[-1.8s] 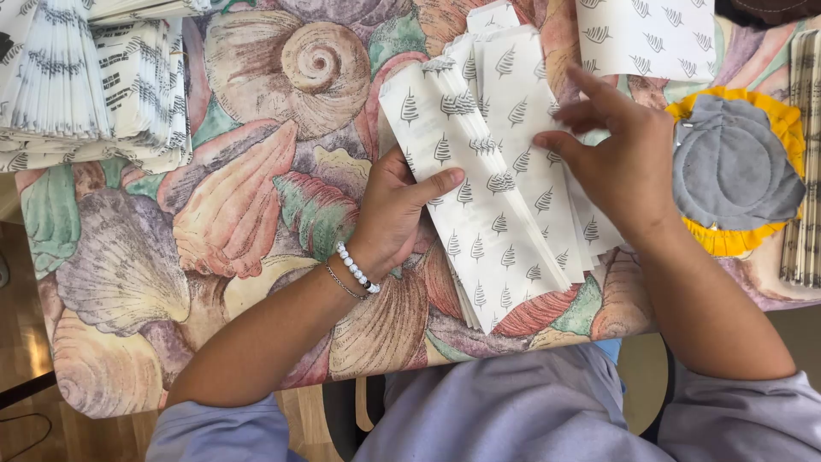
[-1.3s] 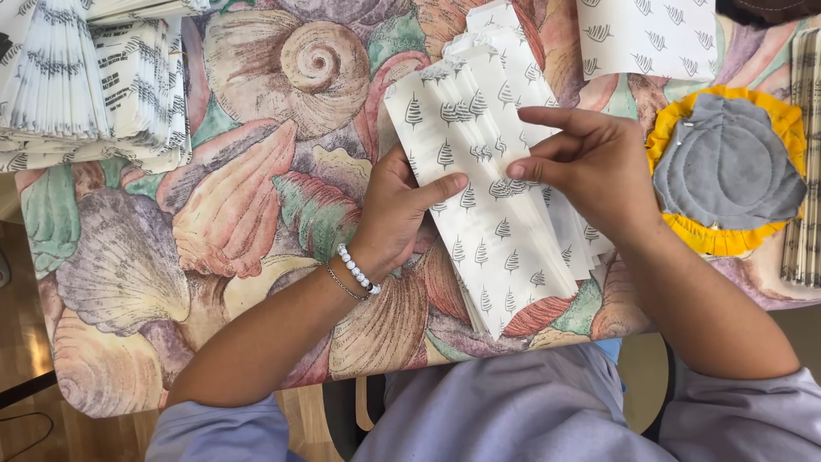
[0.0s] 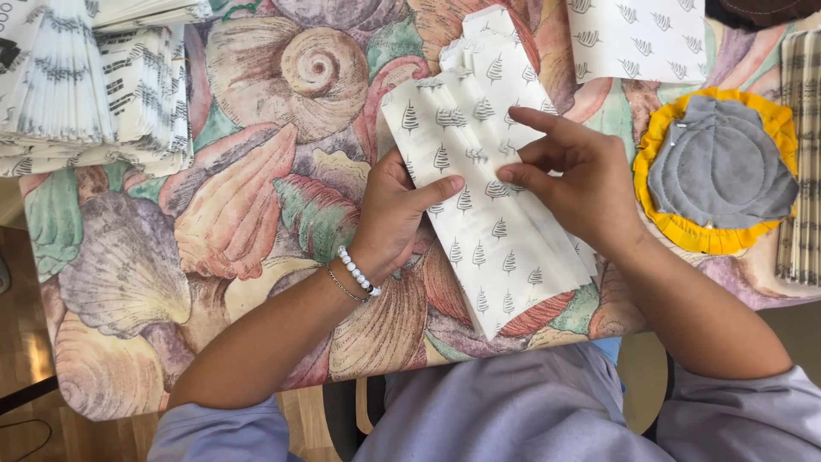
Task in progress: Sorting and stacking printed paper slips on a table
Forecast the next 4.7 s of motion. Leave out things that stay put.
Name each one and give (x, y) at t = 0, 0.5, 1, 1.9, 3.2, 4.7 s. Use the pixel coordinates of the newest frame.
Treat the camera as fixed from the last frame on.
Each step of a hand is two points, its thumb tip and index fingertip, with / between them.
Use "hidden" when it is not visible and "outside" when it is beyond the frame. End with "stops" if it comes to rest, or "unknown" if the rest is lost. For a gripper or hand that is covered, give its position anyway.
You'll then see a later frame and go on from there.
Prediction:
right hand: (501, 173)/(512, 112) (536, 136)/(538, 90) (511, 152)/(532, 92) (532, 116)/(568, 68) (519, 154)/(522, 96) (499, 172)/(507, 115)

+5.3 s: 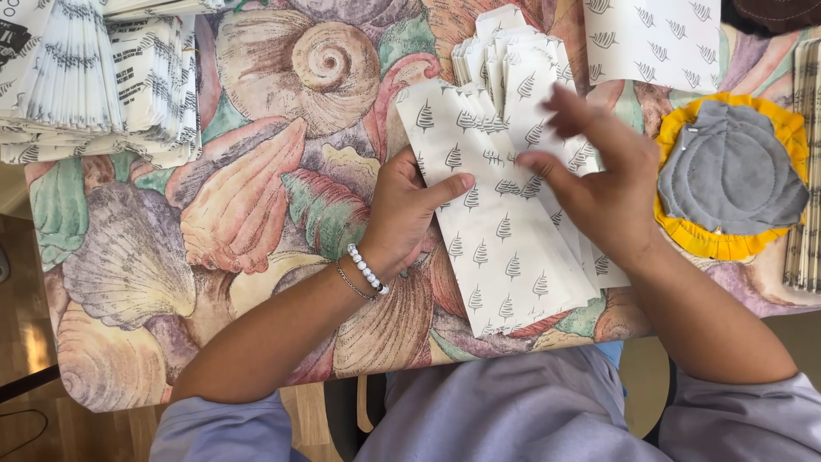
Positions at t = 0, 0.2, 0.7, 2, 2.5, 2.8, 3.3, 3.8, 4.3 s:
left hand: (472, 180)/(458, 149) (473, 181)/(458, 150) (473, 180)/(461, 153) (479, 185)/(467, 153) (472, 180)/(461, 157) (476, 183)/(465, 157) (473, 176)/(472, 163) (476, 183)/(478, 166) (469, 175)/(459, 166)
right hand: (516, 160)/(552, 91) (510, 170)/(528, 114) (515, 168)/(536, 93) (523, 178)/(526, 111) (519, 163)/(554, 91) (522, 176)/(538, 133) (517, 170)/(542, 101) (505, 188)/(517, 124) (546, 144)/(563, 91)

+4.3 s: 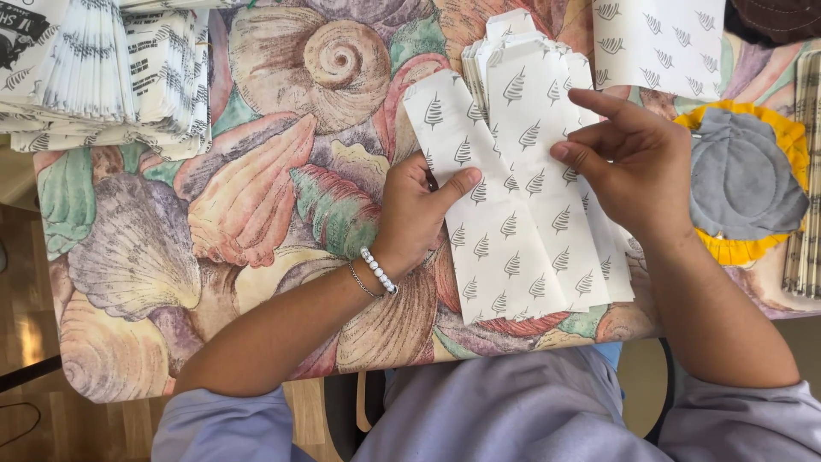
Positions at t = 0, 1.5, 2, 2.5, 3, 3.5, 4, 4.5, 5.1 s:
stack of white fern-print paper slips: (503, 205) (526, 158) (523, 139) outside outside (574, 26) (526, 182) (497, 168) (504, 174)
left hand: (478, 175)/(468, 167) (526, 171)/(463, 117) (518, 168)/(460, 107) (558, 141)/(524, 46) (515, 128)/(477, 24) (554, 165)/(520, 92) (437, 261)/(444, 129) (423, 212)/(424, 154) (474, 236)/(493, 143)
right hand: (555, 146)/(573, 95) (530, 159)/(564, 115) (537, 134)/(549, 116) (572, 121)/(575, 59) (567, 105)/(574, 36) (570, 130)/(561, 73) (502, 158)/(471, 148) (531, 233)/(483, 121) (523, 225)/(496, 151)

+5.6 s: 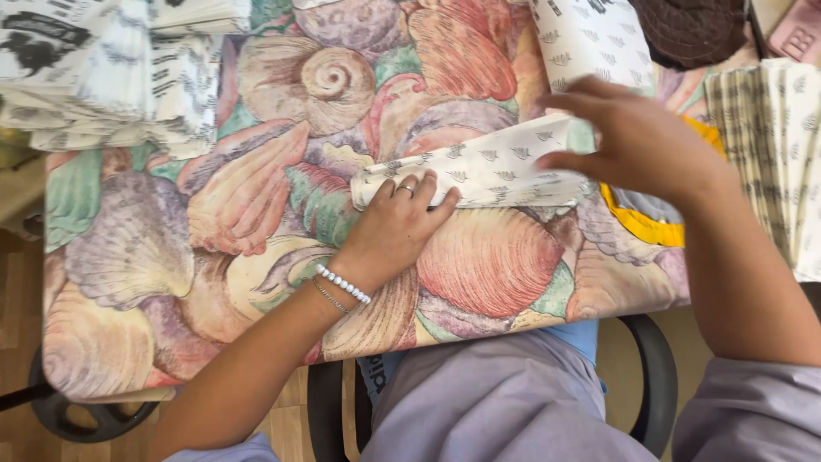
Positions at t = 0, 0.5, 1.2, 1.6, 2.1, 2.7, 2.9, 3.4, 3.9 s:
stack of white fern-print paper slips: (475, 173) (481, 175) (551, 162) (553, 168) (421, 215) (355, 150) stops
round gray cloth pad with yellow trim: (657, 203) (665, 144) (481, 162) (481, 160) (480, 158) (424, 116) (437, 117) stops
left hand: (429, 216)/(453, 193) (433, 211)/(436, 207) (436, 217)/(421, 147) (435, 213)/(419, 147) (448, 208)/(434, 159) (357, 130)/(363, 71) (329, 88)/(336, 55) (323, 83)/(319, 61) (292, 35)/outside
right hand: (543, 168)/(542, 101) (661, 186)/(663, 174) (488, 224)/(473, 192) (487, 224)/(475, 190) (488, 217)/(474, 191) (418, 131)/(423, 100) (393, 6)/outside outside outside

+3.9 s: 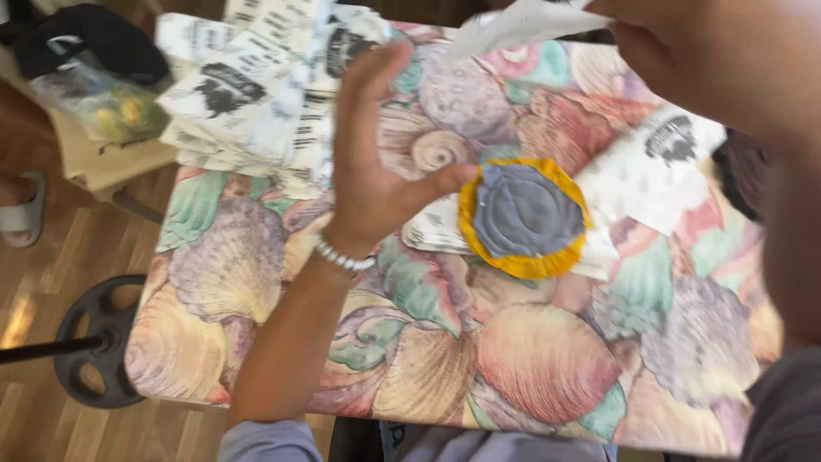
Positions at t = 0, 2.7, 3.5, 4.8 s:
white fern-print paper slip: (529, 24) (656, 363) (627, 383) (712, 345)
white fern-print paper slip: hidden (729, 312) (682, 364) (712, 392)
left hand: (474, 169)/(413, 58) (559, 373)/(556, 357) (590, 369)/(614, 348) (580, 376)/(608, 370)
right hand: (625, 24)/(591, 14) (815, 381)/outside (752, 407)/(718, 373) outside

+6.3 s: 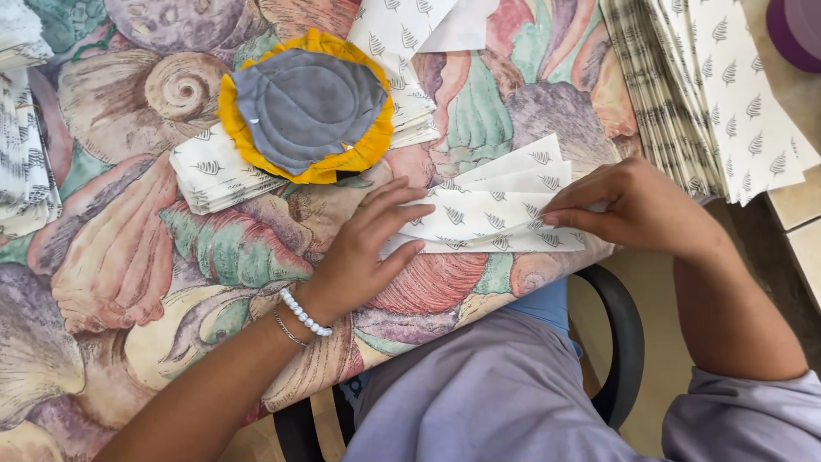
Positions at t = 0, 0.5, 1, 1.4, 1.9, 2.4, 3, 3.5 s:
white fern-print paper slip: (513, 184) (513, 184) (513, 184) (513, 184) (513, 184) (513, 184) (455, 208) (465, 225)
folded white printed paper sheet: (494, 216) (513, 233) (493, 193) (503, 202) (554, 225) (615, 232) (596, 199) (585, 183)
left hand: (424, 243)/(433, 206) (423, 245)/(425, 237) (407, 215)/(400, 195) (406, 214)/(396, 210) (411, 224)/(408, 205) (436, 272)/(422, 191) (412, 232)/(422, 229) (428, 260)/(420, 232)
right hand: (551, 226)/(546, 216) (575, 225)/(565, 220) (572, 176)/(626, 66) (570, 166)/(579, 137) (671, 182)/(678, 168) (725, 196)/(698, 167) (676, 164)/(667, 154) (716, 160)/(703, 150)

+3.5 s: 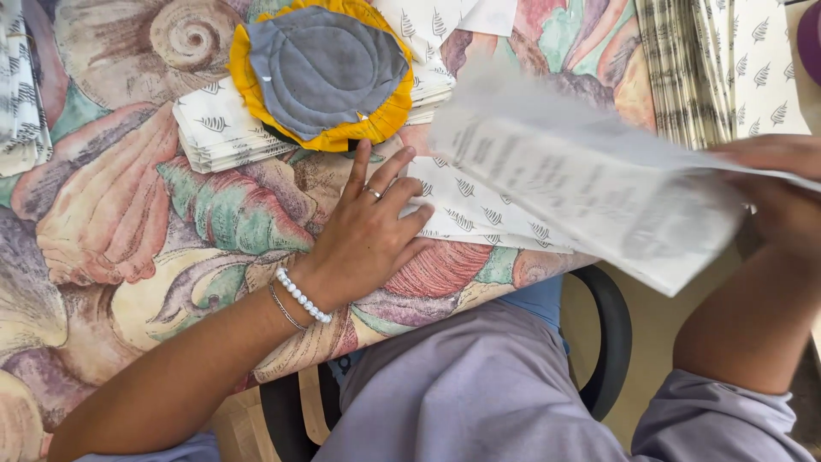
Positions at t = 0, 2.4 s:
folded white printed paper sheet: (597, 180) (703, 233)
left hand: (433, 242)/(428, 213) (433, 221)/(440, 164)
right hand: (731, 168)/(719, 157) (780, 338)/(780, 378)

